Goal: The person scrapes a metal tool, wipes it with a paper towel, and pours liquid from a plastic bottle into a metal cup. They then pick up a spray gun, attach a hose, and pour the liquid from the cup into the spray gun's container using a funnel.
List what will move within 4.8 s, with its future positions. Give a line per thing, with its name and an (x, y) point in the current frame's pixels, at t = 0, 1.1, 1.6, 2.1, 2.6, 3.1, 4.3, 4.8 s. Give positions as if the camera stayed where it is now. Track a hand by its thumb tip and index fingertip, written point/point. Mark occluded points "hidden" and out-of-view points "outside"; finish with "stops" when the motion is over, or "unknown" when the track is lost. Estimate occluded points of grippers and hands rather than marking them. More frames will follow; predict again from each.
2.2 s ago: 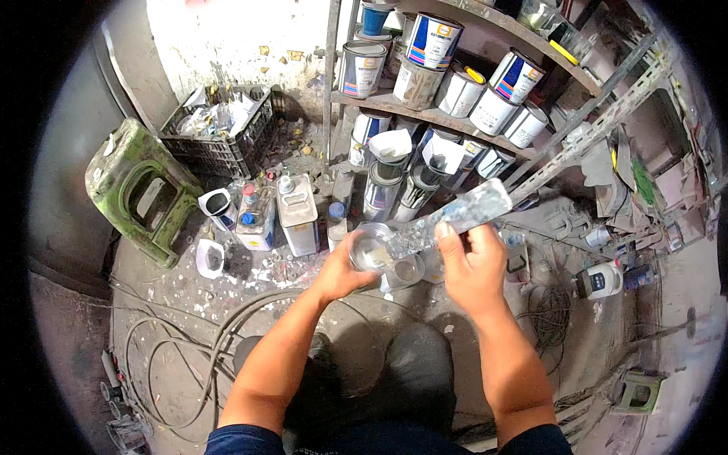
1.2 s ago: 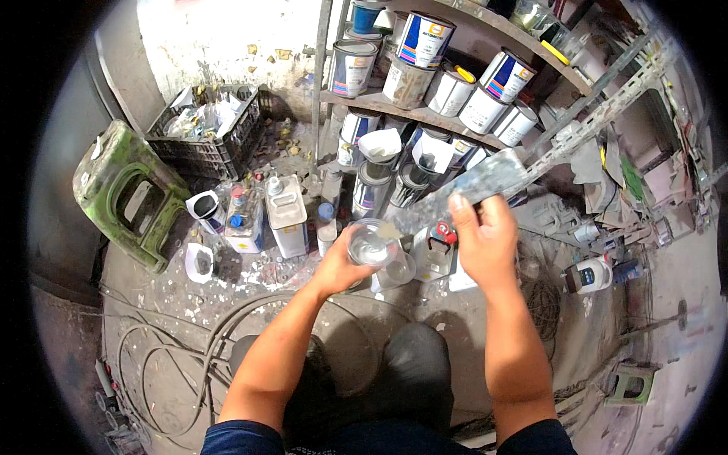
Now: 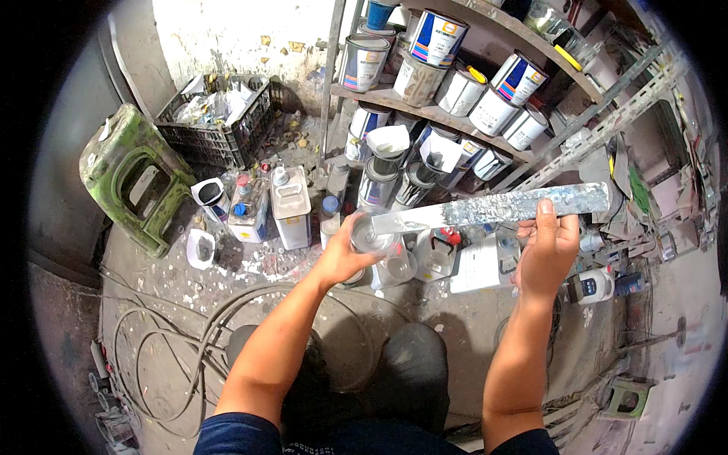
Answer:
clear plastic mixing cup: (373, 234) (386, 245) (387, 247) (382, 243) (378, 238) stops
paint-stained metal stirring stick: (489, 209) (458, 201) (454, 184) (418, 207) (440, 202) (445, 203) (452, 201) (460, 192)
left hand: (382, 257)/(365, 214) (385, 270)/(382, 225) (387, 270)/(382, 226) (387, 269)/(381, 225) (383, 261)/(371, 219) (382, 261)/(367, 218) stops
right hand: (546, 203)/(539, 206) (462, 206)/(461, 207) (450, 197)/(454, 199) (426, 217)/(432, 208) (439, 205)/(450, 204) (443, 206)/(452, 205) (453, 205)/(460, 204) (463, 197)/(470, 194)

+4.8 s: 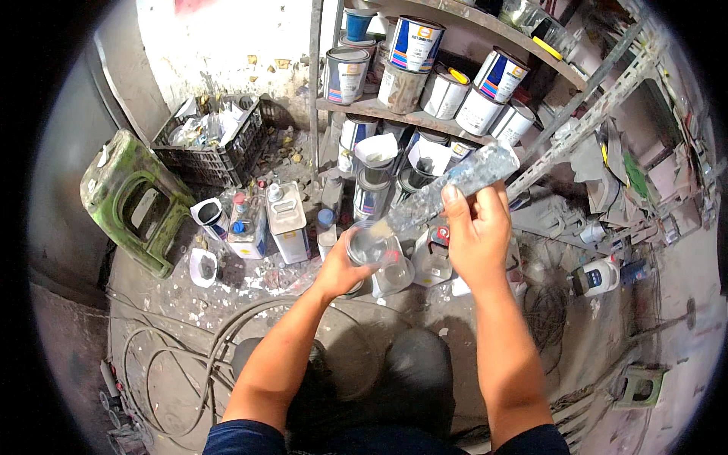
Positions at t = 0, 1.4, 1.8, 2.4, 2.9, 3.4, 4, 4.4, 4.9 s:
clear plastic mixing cup: (371, 245) (371, 245) (371, 246) (374, 246) (388, 263) (391, 266) (386, 254) (379, 249) (378, 249)
paint-stained metal stirring stick: (441, 195) (474, 210) (475, 212) (473, 216) (454, 245) (466, 233) (455, 217) (470, 218) (482, 214)
left hand: (375, 267)/(357, 228) (381, 268)/(364, 227) (383, 266)/(364, 227) (385, 268)/(367, 230) (387, 289)/(381, 244) (390, 292)/(384, 247) (390, 278)/(379, 236) (385, 274)/(371, 231) (386, 271)/(369, 228)
right hand: (444, 199)/(452, 195) (524, 198)/(520, 197) (524, 201)/(520, 199) (514, 204)/(510, 203) (459, 247)/(457, 235) (469, 240)/(466, 229) (468, 216)/(474, 218) (511, 205)/(508, 202) (536, 202)/(530, 202)

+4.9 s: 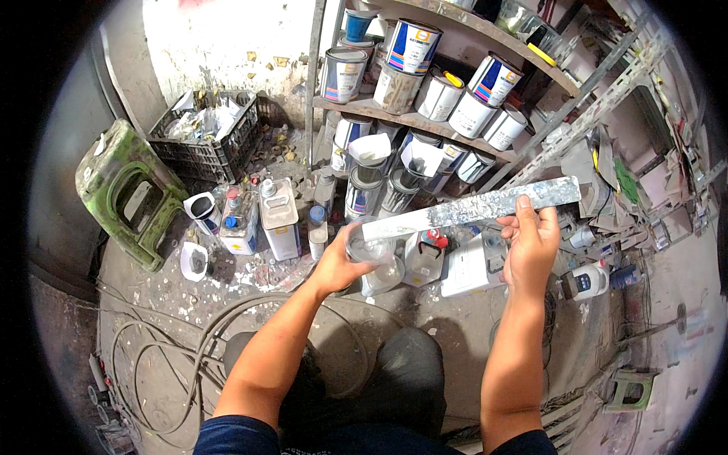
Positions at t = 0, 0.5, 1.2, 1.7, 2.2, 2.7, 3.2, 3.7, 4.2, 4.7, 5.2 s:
clear plastic mixing cup: (369, 245) (369, 245) (371, 249) (367, 245) (353, 236) (349, 237) (351, 243) (356, 243) (352, 246) (344, 259) (337, 262)
paint-stained metal stirring stick: (471, 209) (450, 231) (456, 243) (439, 231) (440, 213) (430, 232) (436, 246) (418, 249) (532, 253) (508, 287) (477, 283)
left hand: (376, 266)/(360, 224) (372, 271)/(362, 227) (375, 273)/(368, 231) (371, 270)/(359, 226) (363, 264)/(347, 219) (356, 261)/(339, 221) (354, 267)/(339, 227) (357, 268)/(341, 227) (346, 266)/(328, 236) (336, 274)/(320, 252) (336, 280)/(316, 260)
right hand: (525, 198)/(518, 198) (508, 221)/(508, 227) (514, 240)/(512, 244) (496, 224)/(495, 227) (502, 210)/(499, 211) (497, 219)/(489, 218) (495, 241)/(488, 240) (480, 249)/(472, 249) (557, 304)/(548, 296) (506, 294)/(513, 282) (484, 292)/(486, 270)

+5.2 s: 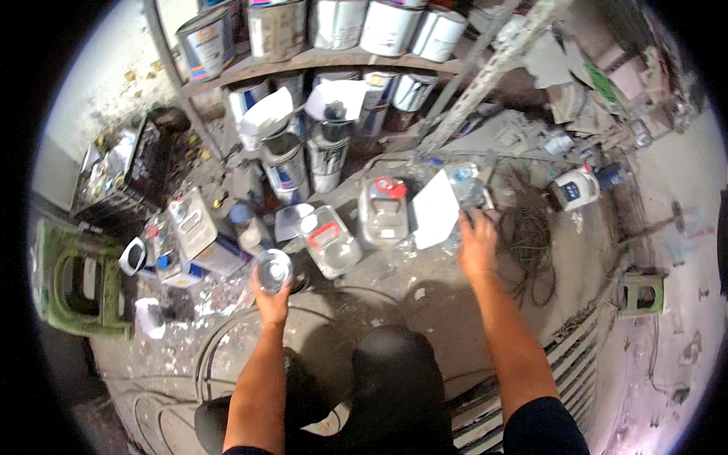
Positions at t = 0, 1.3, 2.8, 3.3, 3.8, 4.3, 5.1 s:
paint-stained metal stirring stick: (456, 233) (472, 211) (472, 211) (472, 211) (472, 211) hidden hidden
left hand: (290, 279)/(261, 263) (310, 347)/(280, 328) outside/(169, 428) outside outside outside outside
right hand: (468, 240)/(463, 214) (503, 128)/(514, 111) unknown

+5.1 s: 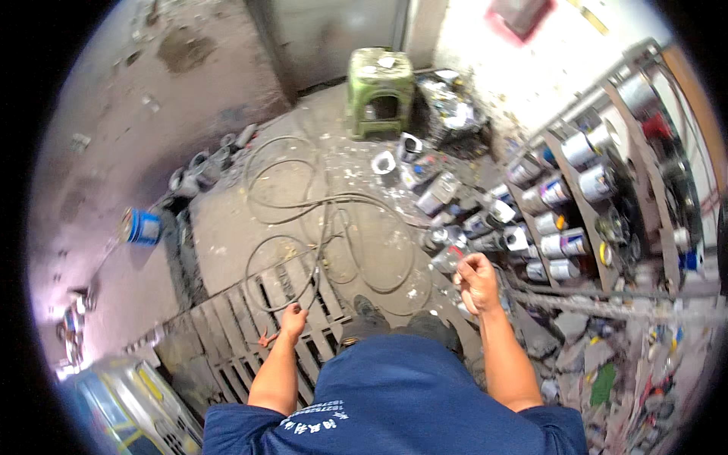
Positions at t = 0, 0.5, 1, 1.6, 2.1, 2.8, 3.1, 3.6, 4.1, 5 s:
orange air blow gun: (265, 339) (265, 339) (265, 339) (265, 339) (265, 339) (265, 339) (265, 339) (263, 348) (229, 362) outside
long grey air hose: (328, 201) (328, 201) (328, 201) (328, 201) (328, 201) (328, 201) (328, 201) (324, 235) (278, 252) outside
left hand: (302, 315)/(295, 309) (323, 365)/(311, 361) (353, 385)/(339, 379) (349, 398)/(354, 395) (359, 416)/(368, 411) (305, 380)/(312, 376) (281, 354)/(283, 354) (272, 344)/(272, 345) (241, 356)/(241, 355) outside
right hand: (458, 263)/(461, 260) (451, 279)/(450, 283) (410, 352)/(405, 342) (348, 394)/(344, 390) (366, 408)/(361, 401) (314, 377)/(310, 374) (327, 366)/(330, 367) (363, 383)/(364, 387) (326, 379)/(327, 380) outside

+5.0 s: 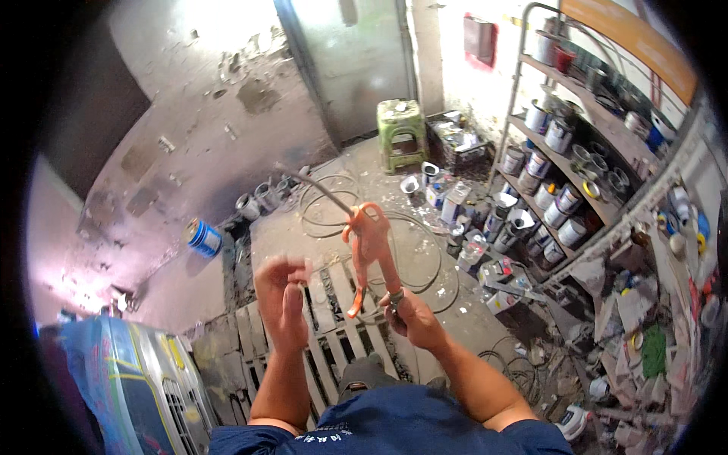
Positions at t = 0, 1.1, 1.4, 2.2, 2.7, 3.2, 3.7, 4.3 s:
orange air blow gun: (370, 237) (593, 354) (651, 384) (677, 381) hidden hidden hidden hidden
long grey air hose: (412, 353) (442, 394) (535, 433) (598, 420) (575, 426) (575, 429) (566, 447) (569, 437)
left hand: (296, 291)/(298, 262) (592, 357)/(610, 340) (644, 380)/(660, 366) (672, 384)/(680, 371) unknown
right hand: (401, 300)/(384, 304) (499, 377)/(489, 350) (581, 405)/(580, 379) (617, 422)/(617, 414) (586, 447)/(583, 438) outside/(573, 451) outside/(564, 453) outside/(571, 449)

